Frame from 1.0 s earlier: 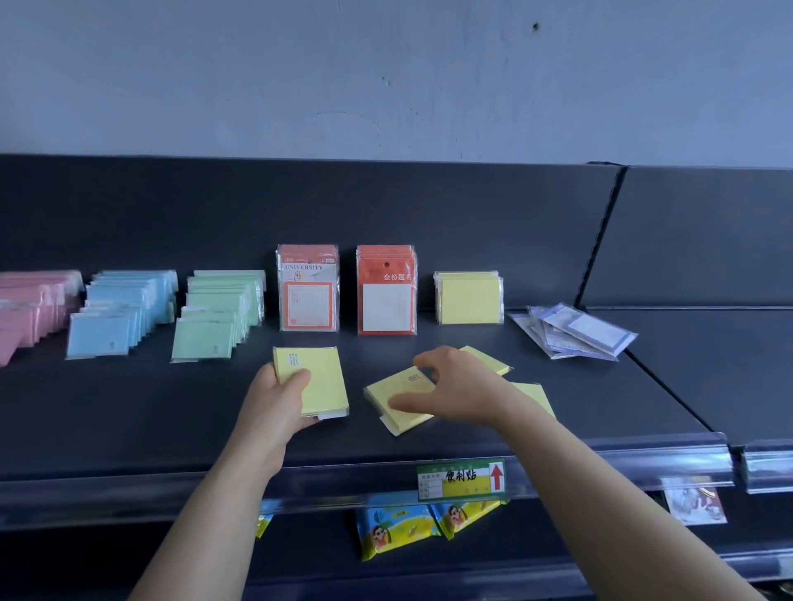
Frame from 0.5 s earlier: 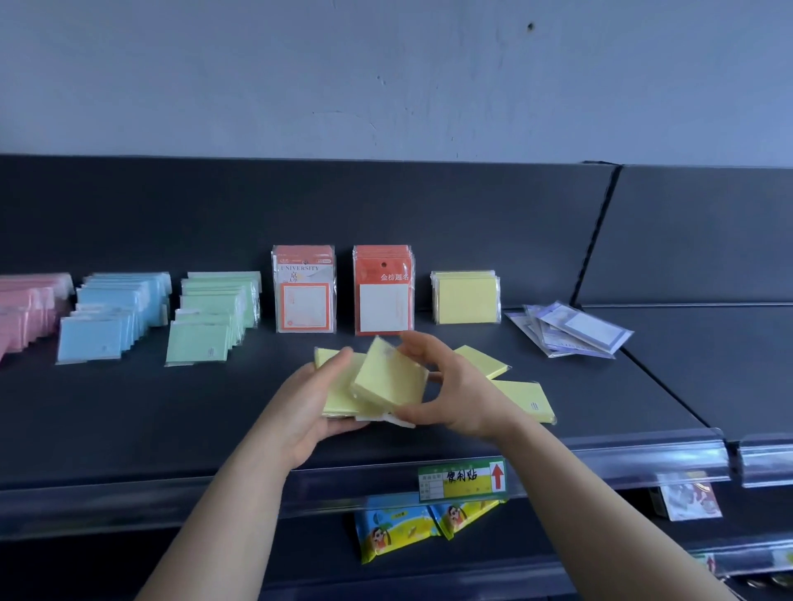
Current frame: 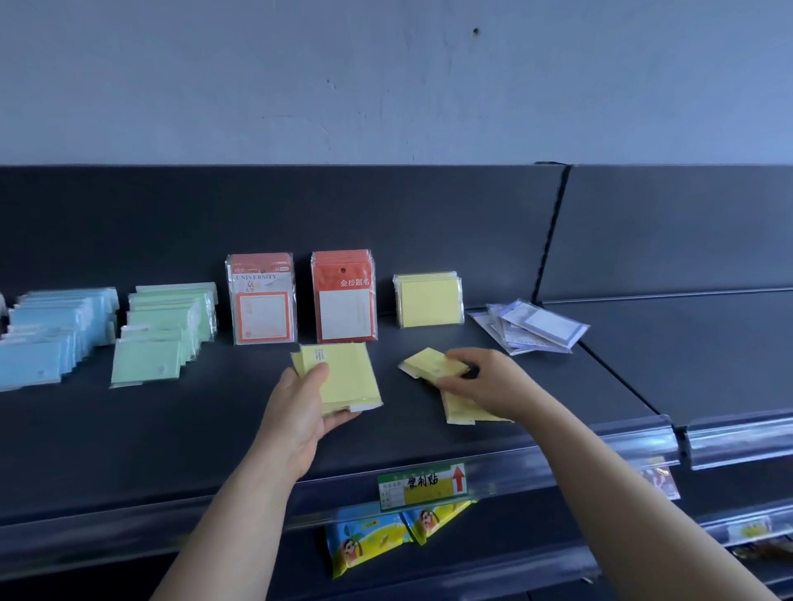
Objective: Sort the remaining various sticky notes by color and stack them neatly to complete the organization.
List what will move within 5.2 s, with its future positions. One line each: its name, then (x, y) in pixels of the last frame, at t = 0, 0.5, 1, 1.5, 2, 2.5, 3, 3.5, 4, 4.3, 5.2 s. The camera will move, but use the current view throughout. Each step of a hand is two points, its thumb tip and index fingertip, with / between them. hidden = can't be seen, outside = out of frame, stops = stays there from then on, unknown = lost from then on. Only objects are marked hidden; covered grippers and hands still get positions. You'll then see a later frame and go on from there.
yellow sticky note pack: (341, 377) (387, 327) (434, 308) (434, 313) (433, 309) (433, 308) (436, 307) (436, 307) (436, 307) (436, 307) hidden
small yellow sticky note pack: (434, 366) (417, 380) (417, 380) (417, 380) (417, 380) (417, 380) (417, 380) (418, 381) (395, 361) (408, 353) hidden
wide yellow sticky note pack: (471, 408) (471, 408) (471, 408) (471, 408) (471, 408) (471, 408) (471, 408) (479, 401) (480, 363) (447, 355) (440, 325)
left hand: (327, 363)/(333, 357) (369, 323)/(371, 305) (413, 307)/(413, 296) (421, 326)/(406, 323) (422, 320)/(407, 318) (413, 326)/(403, 319) (424, 335)/(400, 317) (429, 396)/(403, 378) (382, 357)/(386, 341) (408, 353)/(418, 346) (415, 339)/(415, 326)
right hand: (437, 379)/(446, 351) (418, 343)/(423, 337) (463, 303)/(458, 292) (456, 311)/(455, 289) (455, 321)/(455, 301) (458, 325)/(461, 302) (455, 338)/(466, 308) (479, 412)/(472, 375) (483, 379)/(480, 349) (450, 373)/(453, 345) (461, 338)/(458, 333)

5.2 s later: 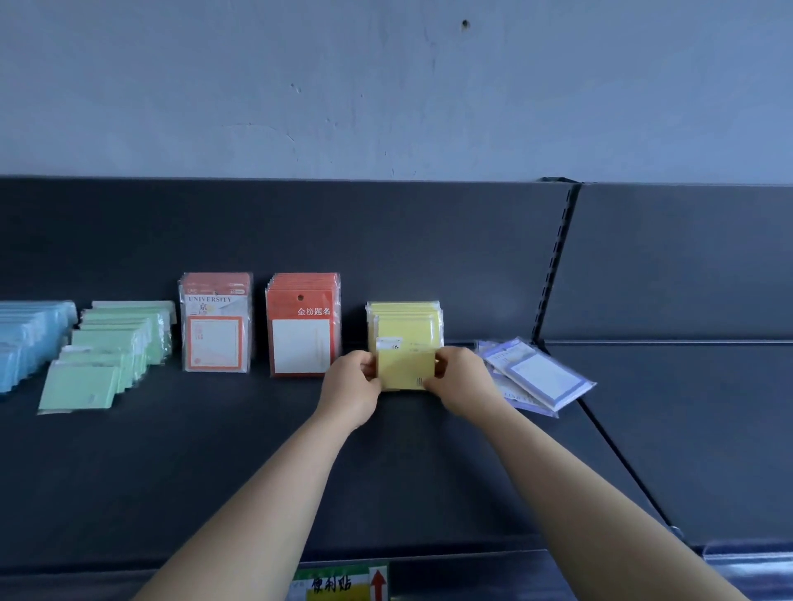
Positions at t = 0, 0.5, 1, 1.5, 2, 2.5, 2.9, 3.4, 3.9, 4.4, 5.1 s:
purple memo pack: (539, 374) (539, 374) (523, 369) (590, 358) (561, 363) (475, 384) (460, 399) (462, 404) hidden hidden hidden
purple memo pack: hidden hidden hidden (526, 371) (510, 356) (438, 327) (436, 339) hidden hidden hidden hidden
purple memo pack: hidden hidden hidden hidden hidden (516, 373) (512, 379) (535, 346) (457, 398) (467, 392) hidden
purple memo pack: hidden hidden hidden hidden hidden hidden hidden (502, 393) (500, 383) (539, 361) (528, 375)
left hand: (379, 379)/(382, 363) (390, 372)/(379, 360) (453, 360)/(441, 341) (509, 384)/(495, 376) (490, 309)/(502, 329) (448, 362)/(435, 348) (433, 370)/(429, 367) (433, 378)/(427, 377) (439, 383)/(414, 369) (448, 371)/(436, 372) (511, 387)/(500, 360)
right hand: (433, 383)/(432, 375) (425, 375)/(435, 367) (510, 364)/(537, 358) (584, 359)/(593, 357) (557, 367)/(543, 354) (527, 370)/(533, 349) (518, 409)/(525, 366) (565, 373)/(561, 343) (494, 393)/(533, 388) (546, 365)/(529, 367) (553, 395)/(540, 367)

